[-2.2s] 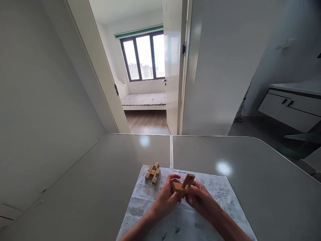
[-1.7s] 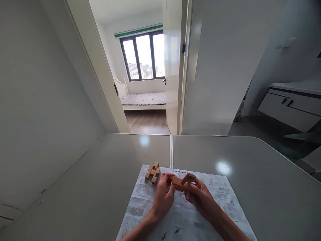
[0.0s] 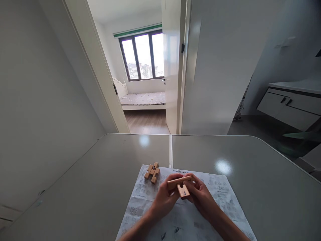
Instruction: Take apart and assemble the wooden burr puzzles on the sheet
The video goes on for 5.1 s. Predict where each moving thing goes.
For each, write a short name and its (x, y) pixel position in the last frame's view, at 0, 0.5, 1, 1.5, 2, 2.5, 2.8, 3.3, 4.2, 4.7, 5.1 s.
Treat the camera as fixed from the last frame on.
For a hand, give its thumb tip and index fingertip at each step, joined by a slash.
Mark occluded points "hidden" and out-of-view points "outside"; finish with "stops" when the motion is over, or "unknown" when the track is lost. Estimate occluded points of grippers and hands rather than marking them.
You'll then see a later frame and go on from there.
left hand: (185, 189)/(185, 177) (183, 184)/(185, 181) (177, 179)/(177, 190) (173, 177)/(177, 187) (181, 184)/(175, 191) (175, 178)/(176, 182) (174, 176)/(175, 178) (173, 175)/(174, 173) (176, 176)/(177, 176) stops
right hand: (185, 182)/(183, 181) (187, 178)/(184, 181) (188, 176)/(181, 179) (187, 176)/(184, 185) (187, 178)/(183, 167) (188, 175)/(187, 181) (190, 173)/(190, 182) (187, 177)/(182, 176) (184, 180)/(181, 179) stops

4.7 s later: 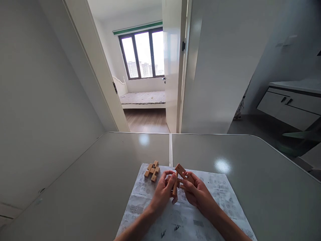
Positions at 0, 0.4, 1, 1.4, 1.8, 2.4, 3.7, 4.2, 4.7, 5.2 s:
left hand: (175, 175)/(176, 175) (175, 175)/(176, 176) (176, 175)/(178, 180) stops
right hand: (183, 179)/(181, 177) (184, 179)/(181, 177) (184, 180)/(181, 178) (184, 180)/(182, 178) (184, 180)/(181, 178) (184, 180)/(181, 178) (183, 181)/(180, 179) (184, 179)/(182, 178) (188, 177)/(184, 176) (188, 174)/(188, 182)

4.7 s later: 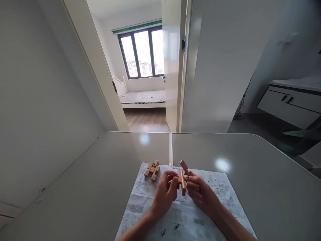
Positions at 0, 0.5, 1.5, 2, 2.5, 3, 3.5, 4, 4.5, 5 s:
flat wooden cross puzzle: (184, 180) (185, 179) (184, 191) (185, 193) (185, 191) (182, 189) (180, 189) (179, 188) (180, 188) (177, 189)
left hand: (176, 176)/(178, 178) (177, 177)/(176, 180) (179, 176)/(178, 186) (181, 178)/(180, 187) (180, 177)/(178, 186) (176, 175)/(177, 184) (174, 174)/(175, 182) (175, 173)/(175, 182) (174, 173)/(174, 182) (166, 170)/(172, 179)
right hand: (189, 176)/(184, 174) (188, 173)/(188, 181) (190, 175)/(189, 182) (189, 176)/(189, 181) (190, 173)/(188, 183) (188, 175)/(181, 182) (185, 179)/(181, 181) (184, 177)/(179, 180) (183, 178)/(179, 181) (182, 181)/(178, 184)

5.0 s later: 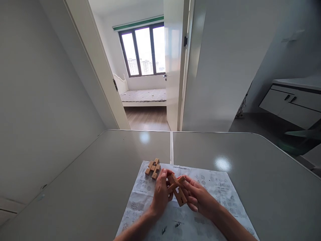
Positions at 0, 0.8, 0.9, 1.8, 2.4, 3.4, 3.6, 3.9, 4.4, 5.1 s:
flat wooden cross puzzle: (178, 187) (176, 189) (176, 189) (182, 178) (211, 163) (213, 162) stops
left hand: (166, 169)/(172, 178) (163, 168)/(170, 178) (166, 169)/(172, 178) (171, 168)/(174, 166) (173, 170)/(176, 168) (174, 171)/(176, 171) (174, 172)/(175, 172) (175, 172)/(175, 173) (172, 173)/(170, 184) (157, 166)/(153, 157)
right hand: (183, 179)/(179, 183) (179, 183)/(174, 186) (179, 183)/(174, 184) (188, 175)/(186, 176) (204, 164)/(204, 164) (206, 164)/(209, 159) (206, 164)/(209, 158) (196, 169)/(195, 165) (188, 179)/(188, 186) (186, 179)/(186, 186)

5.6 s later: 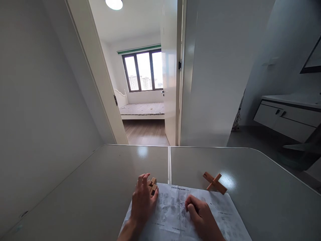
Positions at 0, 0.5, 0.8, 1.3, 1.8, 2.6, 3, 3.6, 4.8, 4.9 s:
notched wooden burr piece: hidden (164, 191) (171, 196) (169, 195) (169, 194) (158, 184) (161, 182) (161, 181) (165, 188) (166, 191)
notched wooden burr piece: (152, 183) (169, 194) (176, 201) (174, 200) (173, 200) (172, 203) (173, 200) stops
notched wooden burr piece: (153, 190) (168, 202) (174, 210) (171, 213) stops
left hand: (154, 187)/(151, 176) (169, 203)/(168, 186) (174, 216)/(176, 192) (165, 196)/(167, 195) (166, 199)/(165, 197) (159, 182)/(165, 180) (163, 186)/(167, 190) (161, 184)/(166, 182) (162, 189)/(167, 187) (163, 189)/(167, 189)
right hand: (187, 203)/(187, 213) (186, 203)/(186, 212) (186, 203)/(186, 212) (182, 204)/(177, 197) (183, 207)/(175, 194) (178, 203)/(175, 201) (179, 200)/(177, 199) (181, 200)/(178, 198) (186, 207)/(180, 199) (186, 208)/(180, 199)

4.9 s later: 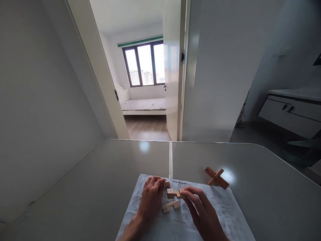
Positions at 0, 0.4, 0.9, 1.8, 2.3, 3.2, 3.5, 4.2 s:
notched wooden burr piece: (175, 194) (173, 197) (177, 196) (178, 195) (179, 190) (177, 196) (178, 197) (176, 201)
notched wooden burr piece: (171, 207) (171, 207) (173, 205) (162, 180) (172, 186) (179, 195) (179, 195) (172, 199)
left hand: (164, 183)/(168, 182) (165, 184)/(169, 195) (176, 195)/(174, 205) (166, 181)/(168, 180) (175, 191)/(175, 178) (186, 210)/(182, 187) (178, 196)/(182, 188) (178, 193)/(180, 197)
right hand: (187, 201)/(181, 193) (185, 201)/(178, 195) (183, 202)/(179, 193) (181, 199)/(179, 197) (185, 193)/(180, 193) (182, 198)/(182, 205) (182, 198)/(184, 206) (179, 201)/(186, 215)

